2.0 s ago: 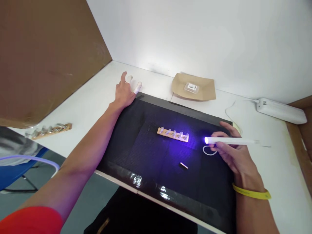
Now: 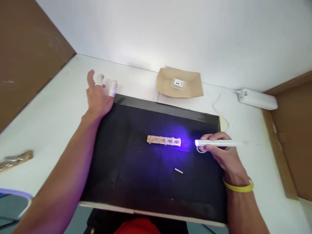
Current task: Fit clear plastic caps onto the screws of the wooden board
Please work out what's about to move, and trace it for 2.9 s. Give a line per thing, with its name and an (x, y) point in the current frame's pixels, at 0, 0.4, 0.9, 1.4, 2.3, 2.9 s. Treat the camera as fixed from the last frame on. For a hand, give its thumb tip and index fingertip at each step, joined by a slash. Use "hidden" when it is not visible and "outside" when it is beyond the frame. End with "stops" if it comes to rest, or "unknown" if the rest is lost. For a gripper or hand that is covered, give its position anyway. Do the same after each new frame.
white UV light pen: (218, 143) (219, 141) (222, 141) (259, 132) (206, 141) (206, 142)
right hand: (206, 145)/(212, 141) (206, 143)/(213, 140) (209, 143)/(213, 138) (236, 129)/(237, 123) (213, 144)/(204, 129) (222, 208)/(218, 191)

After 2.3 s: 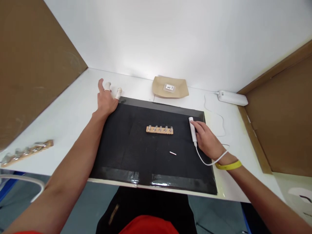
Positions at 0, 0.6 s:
right hand: (199, 132)/(190, 120) (209, 180)/(205, 169)

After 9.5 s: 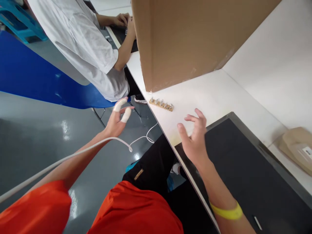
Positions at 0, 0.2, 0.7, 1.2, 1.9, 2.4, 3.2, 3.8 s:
wooden board with screws and clear caps: (161, 105) (161, 105) (172, 104) (260, 170) (279, 193) (279, 192) (270, 187) (272, 189)
small metal rod: (258, 223) (258, 223) (258, 223) (258, 223) (258, 223) (258, 223) (252, 216) (257, 222)
clear plastic cap: (152, 99) (152, 99) (152, 99) (152, 99) (152, 99) (152, 99) (152, 99) (232, 164)
left hand: (130, 111)/(128, 99) (149, 104)/(144, 86) (156, 108)/(151, 79) (261, 151)/(262, 132) (262, 159)/(268, 138) (255, 174)/(275, 161) (251, 172)/(252, 169) (252, 171)/(250, 170)
right hand: (181, 126)/(186, 120) (167, 118)/(180, 108) (175, 117)/(193, 107) (265, 192)/(294, 198) outside outside (259, 232)/(249, 212) (256, 225)/(252, 214)

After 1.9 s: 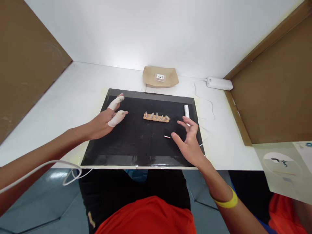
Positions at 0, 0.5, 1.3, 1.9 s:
small metal rod: (167, 136) (167, 136) (166, 142) (167, 143)
clear plastic cap: (146, 114) (146, 114) (146, 114) (158, 122)
left hand: (126, 114)/(125, 95) (146, 120)/(147, 102) (146, 120)/(147, 116) (147, 119)/(147, 119)
right hand: (173, 133)/(182, 120) (177, 140)/(179, 133) (172, 145)/(166, 140) (166, 145)/(165, 140)

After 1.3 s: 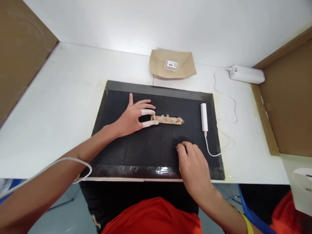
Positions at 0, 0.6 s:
right hand: (185, 153)/(177, 146) (179, 154)/(176, 146)

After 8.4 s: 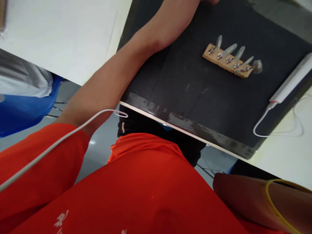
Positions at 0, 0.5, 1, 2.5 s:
left hand: outside/(217, 3) outside (204, 60)/(212, 45) (211, 47)/(208, 50)

